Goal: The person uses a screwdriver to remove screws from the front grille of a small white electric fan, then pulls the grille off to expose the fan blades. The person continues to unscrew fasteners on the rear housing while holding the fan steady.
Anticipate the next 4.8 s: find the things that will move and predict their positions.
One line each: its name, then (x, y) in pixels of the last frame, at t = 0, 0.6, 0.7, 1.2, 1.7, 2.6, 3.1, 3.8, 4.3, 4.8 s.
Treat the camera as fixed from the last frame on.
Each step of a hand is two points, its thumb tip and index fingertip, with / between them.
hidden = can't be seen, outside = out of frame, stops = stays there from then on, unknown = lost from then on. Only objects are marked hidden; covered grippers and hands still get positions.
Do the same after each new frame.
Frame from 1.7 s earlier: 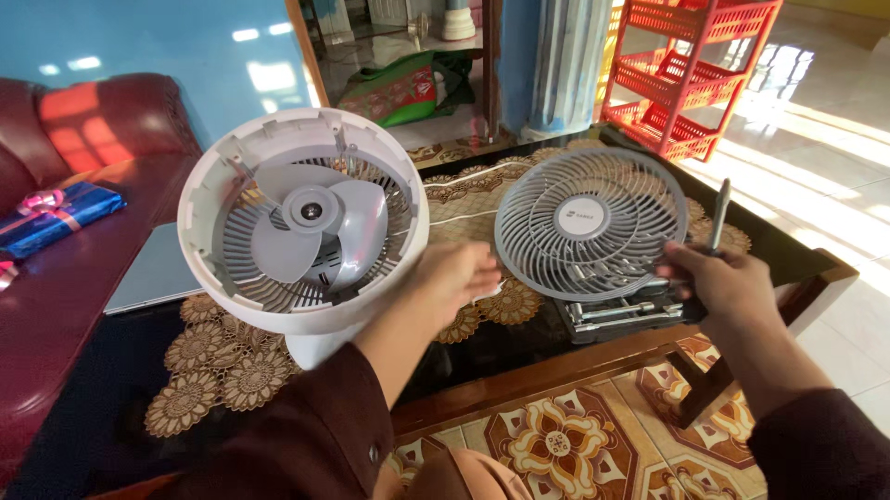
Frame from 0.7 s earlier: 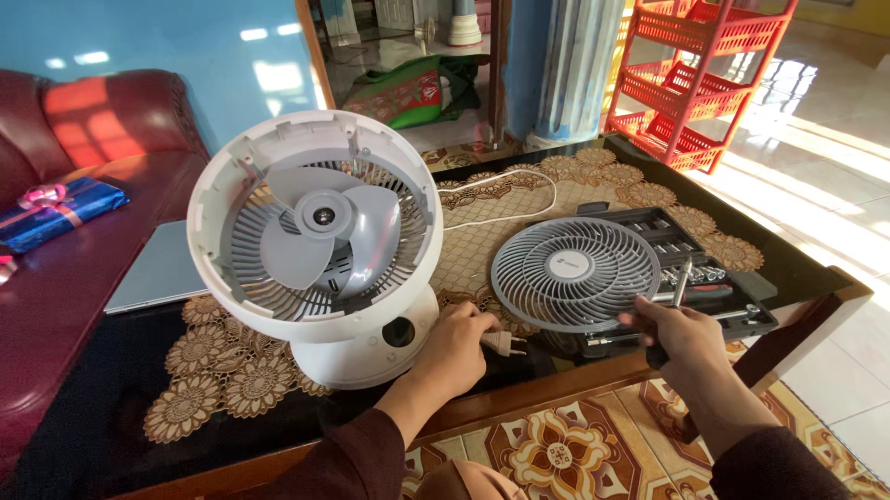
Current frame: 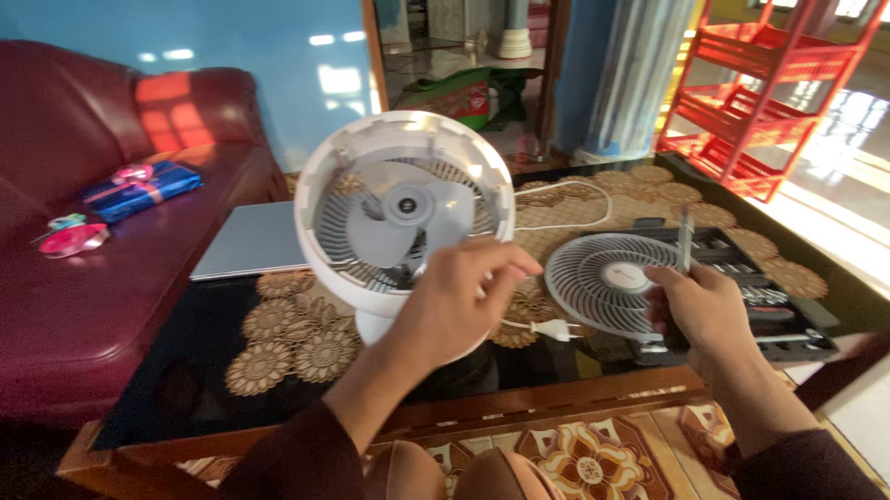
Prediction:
black-handled screwdriver: (683, 275) (490, 201) (484, 194) (495, 193) (524, 235) (526, 280) (521, 282) (512, 276) (512, 284) (541, 282)
left hand: (515, 271)/(532, 267) (420, 250)/(388, 179) (422, 252)/(392, 182) (411, 253)/(399, 188) (360, 255)/(268, 219) (318, 283)/(347, 274) (322, 272)/(358, 266) (336, 275)/(361, 276) (299, 279)/(343, 265) (380, 286)/(358, 277)
right hand: (653, 269)/(650, 285) (484, 229)/(489, 220) (477, 220)/(484, 211) (486, 215)/(485, 210) (481, 252)/(519, 247) (486, 273)/(495, 271) (488, 281)/(490, 270) (488, 272)/(484, 260) (489, 276)/(482, 268) (522, 281)/(520, 291)

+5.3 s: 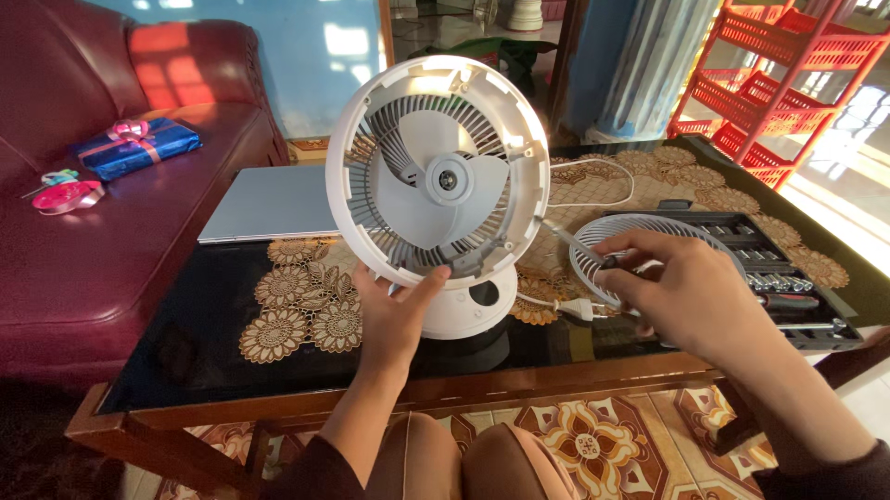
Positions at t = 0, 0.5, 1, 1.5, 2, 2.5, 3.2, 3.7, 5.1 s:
black-handled screwdriver: (595, 257) (580, 252) (570, 234) (566, 231) (630, 192) (583, 249) (564, 229) (587, 216) (580, 214)
left hand: (443, 273)/(387, 247) (475, 274)/(378, 251) (478, 276)/(379, 252) (482, 276)/(378, 249) (474, 276)/(381, 251) (300, 226)/(336, 208) (418, 223)/(340, 193) (451, 231)/(319, 187) (513, 329)/(522, 264)
right hand: (601, 280)/(602, 260) (575, 261)/(574, 239) (568, 245)/(575, 225) (576, 250)/(565, 224) (628, 199)/(633, 207) (541, 251)/(564, 257) (528, 234)/(546, 231) (563, 223)/(576, 242) (582, 226)/(587, 203)

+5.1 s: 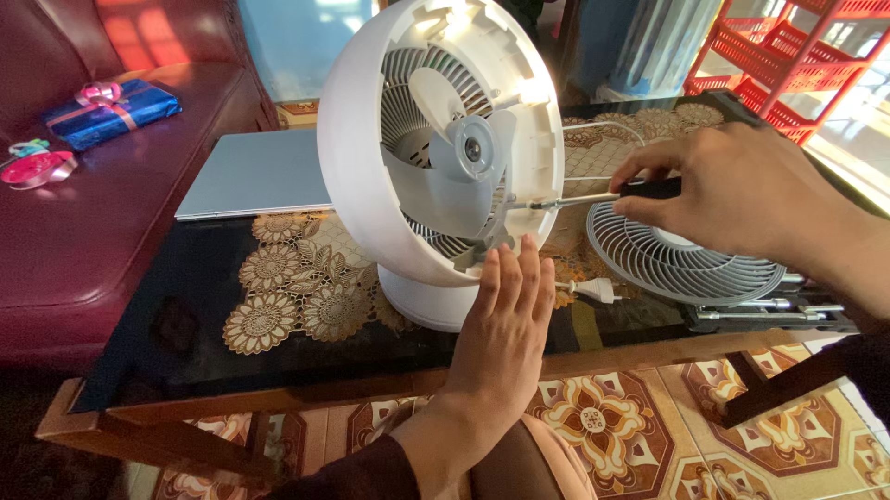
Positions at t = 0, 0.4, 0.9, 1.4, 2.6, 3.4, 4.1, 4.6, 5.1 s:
left hand: (530, 323)/(541, 251) (533, 322)/(541, 253) (535, 322)/(541, 253) (543, 318)/(542, 251) (549, 313)/(529, 238) (552, 316)/(531, 239) stops
right hand: (614, 210)/(620, 182) (617, 213)/(627, 187) (614, 214)/(625, 182) (628, 201)/(644, 195) (631, 191)/(667, 205) (634, 224)/(632, 175) (630, 209)/(650, 202) (630, 225)/(639, 194) (636, 231)/(625, 183)

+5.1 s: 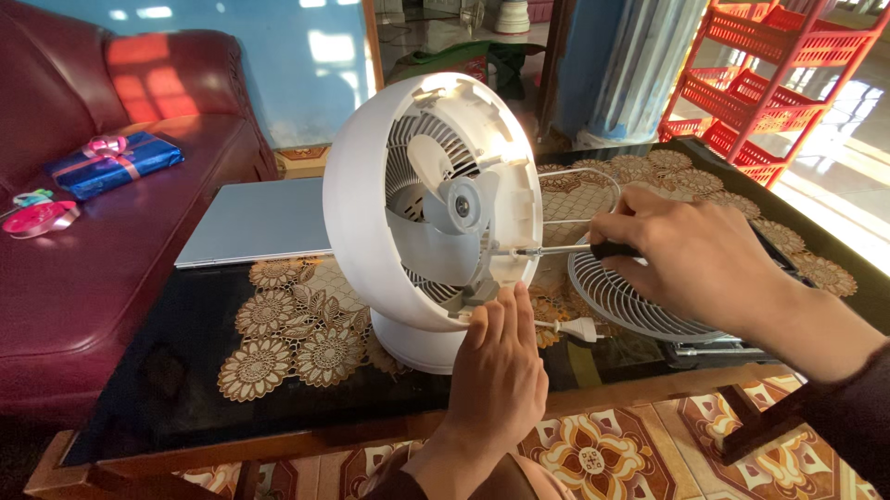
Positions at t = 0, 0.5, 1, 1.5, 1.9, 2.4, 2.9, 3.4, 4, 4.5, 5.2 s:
right hand: (609, 270)/(597, 226) (600, 277)/(626, 282) (612, 246)/(621, 225) (609, 259)/(612, 232) (593, 266)/(594, 235) (605, 257)/(612, 237) (606, 247)/(636, 251) (605, 259)/(605, 235) (608, 245)/(603, 219) (604, 257)/(602, 223) (600, 269)/(614, 238)

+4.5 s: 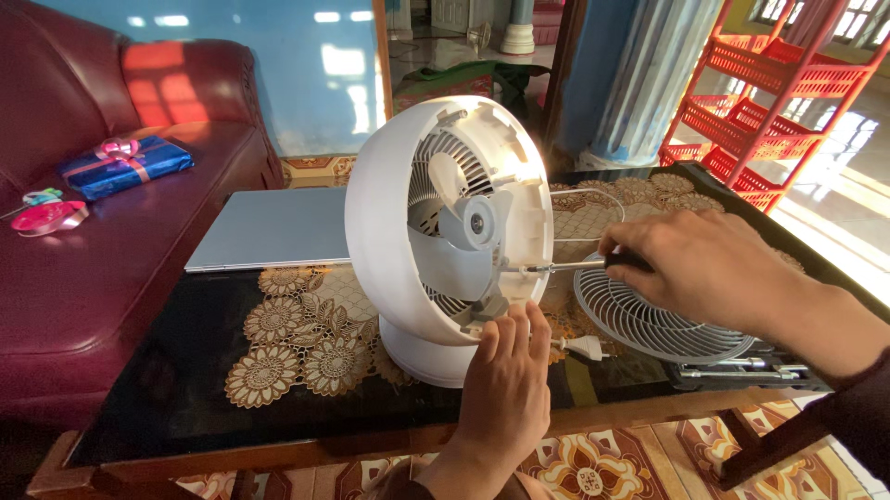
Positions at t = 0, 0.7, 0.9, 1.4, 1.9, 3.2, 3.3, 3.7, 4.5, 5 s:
black-handled screwdriver: (601, 264) (602, 271) (602, 270) (588, 273) (558, 242) (538, 281) stops
right hand: (611, 278)/(608, 245) (606, 290)/(620, 260) (619, 276)/(628, 260) (613, 297)/(602, 257) (540, 259)/(553, 261) (533, 290)/(538, 278) (532, 287)/(538, 282) (525, 290)/(535, 271) stops

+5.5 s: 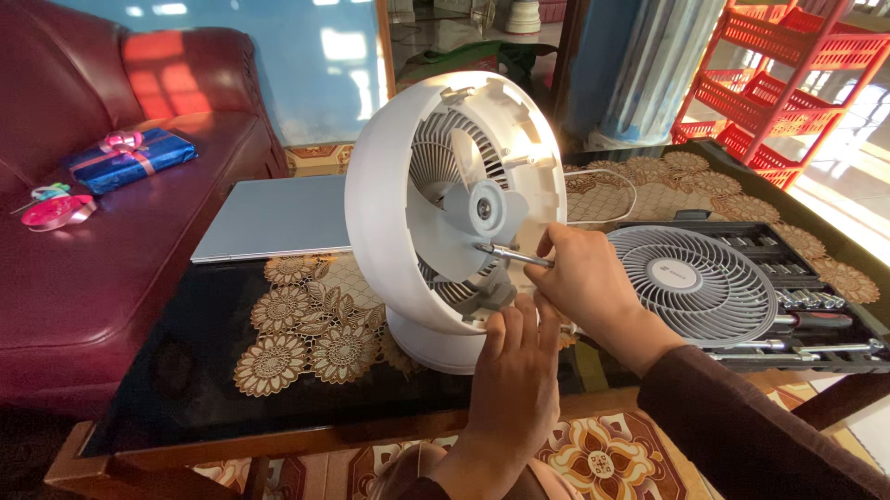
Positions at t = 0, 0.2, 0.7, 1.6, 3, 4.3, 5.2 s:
black-handled screwdriver: (544, 262) (544, 261) (543, 260) (660, 256) (655, 280) (646, 168) (601, 146)
left hand: (538, 363)/(534, 293) (538, 362)/(534, 293) (540, 361)/(533, 295) (539, 358)/(530, 289) (539, 360)/(530, 286) (524, 138)/(519, 110) (461, 130)/(486, 102)
right hand: (528, 265)/(546, 252) (529, 266)/(546, 255) (534, 270)/(546, 260) (622, 223)/(615, 231) (626, 259)/(629, 272) (669, 182)/(666, 163) (627, 156)/(616, 134)

